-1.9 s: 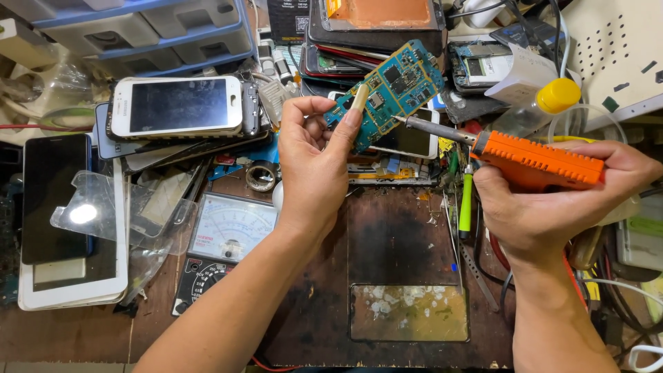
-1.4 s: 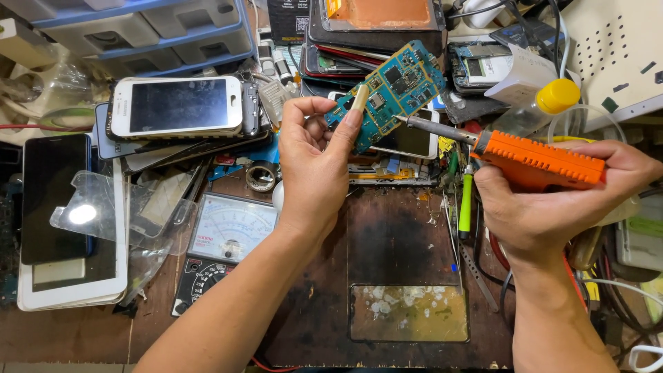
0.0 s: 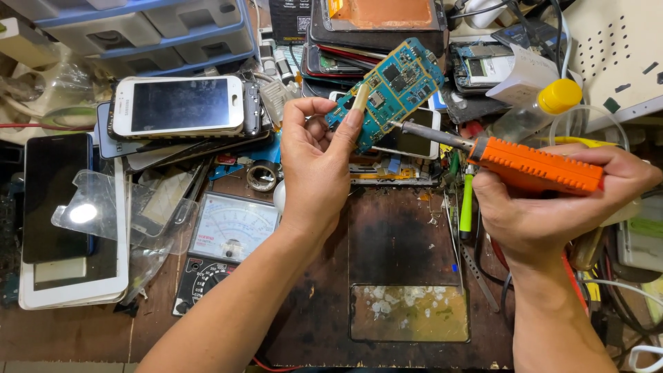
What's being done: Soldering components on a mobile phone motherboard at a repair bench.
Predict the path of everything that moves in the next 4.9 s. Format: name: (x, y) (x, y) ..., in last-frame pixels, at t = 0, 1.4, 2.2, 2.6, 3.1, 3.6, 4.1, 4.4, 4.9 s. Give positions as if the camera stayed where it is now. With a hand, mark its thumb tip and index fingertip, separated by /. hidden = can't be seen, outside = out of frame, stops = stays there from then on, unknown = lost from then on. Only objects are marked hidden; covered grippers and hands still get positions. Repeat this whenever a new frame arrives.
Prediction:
orange soldering iron: (521, 165) (524, 162) (522, 160) (521, 160) (541, 159) (532, 161) (528, 160) stops
right hand: (498, 163)/(584, 161) (510, 169)/(582, 162) (506, 169)/(580, 161) (506, 168)/(581, 161) (517, 159)/(603, 162) (505, 155)/(593, 159) (511, 167)/(584, 161) stops

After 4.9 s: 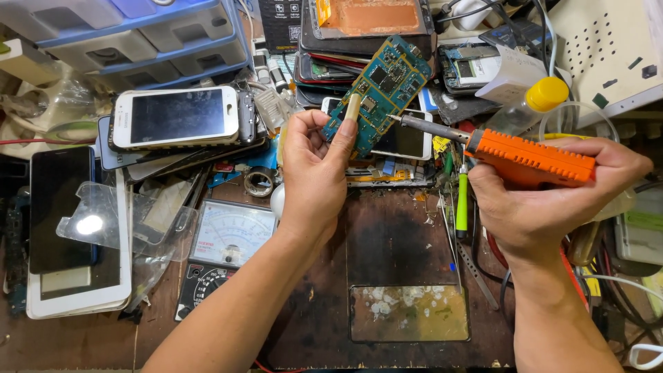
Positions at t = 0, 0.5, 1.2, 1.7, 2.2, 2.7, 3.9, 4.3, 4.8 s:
blue-green phone motherboard: (378, 94) (380, 95) (378, 95) (379, 96) (377, 93) (373, 115) (376, 119) stops
orange soldering iron: (517, 156) (519, 155) (515, 156) (519, 157) (542, 161) (523, 165) (512, 168) stops
left hand: (348, 123)/(330, 125) (348, 124)/(330, 125) (348, 123)/(330, 125) (348, 124)/(332, 127) (341, 116)/(326, 118) (330, 105)/(329, 99) (333, 109)/(331, 105) stops
right hand: (501, 164)/(572, 155) (501, 162)/(574, 153) (501, 165)/(574, 155) (499, 163)/(576, 156) (512, 154)/(634, 150) (501, 158)/(592, 152) (491, 151)/(573, 161) (483, 154)/(572, 161) (494, 153)/(573, 162)

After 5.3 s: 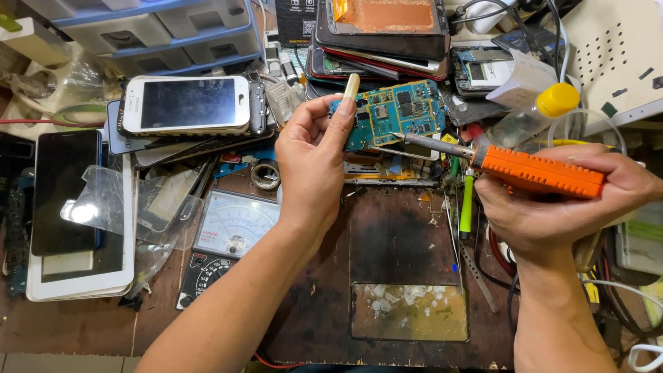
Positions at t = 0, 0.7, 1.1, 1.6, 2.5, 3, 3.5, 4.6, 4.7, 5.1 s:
orange soldering iron: (524, 169) (522, 170) (523, 169) (523, 169) (540, 168) (517, 173) (516, 173) (527, 170) (524, 170) (519, 169)
right hand: (506, 153)/(586, 164) (496, 153)/(584, 163) (505, 155)/(587, 164) (498, 153)/(586, 162) (491, 164)/(602, 162) (480, 155)/(615, 157) (491, 156)/(578, 165) (496, 150)/(589, 164) (494, 149)/(584, 166) (491, 151)/(580, 163)

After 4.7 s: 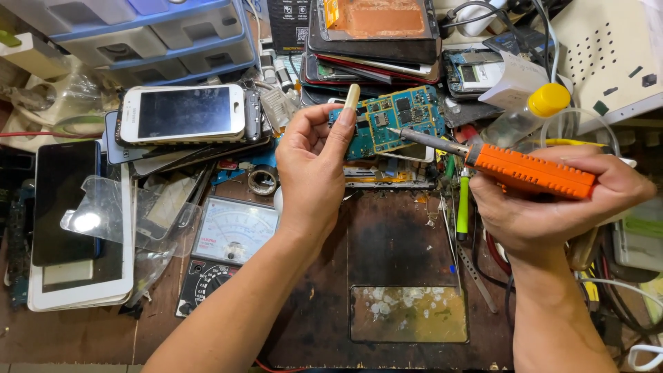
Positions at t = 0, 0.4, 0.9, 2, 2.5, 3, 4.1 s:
right hand: (487, 149)/(576, 164) (484, 151)/(571, 161) (489, 153)/(576, 160) (492, 151)/(580, 162) (474, 155)/(565, 164) (489, 153)/(565, 165) (480, 154)/(568, 164)

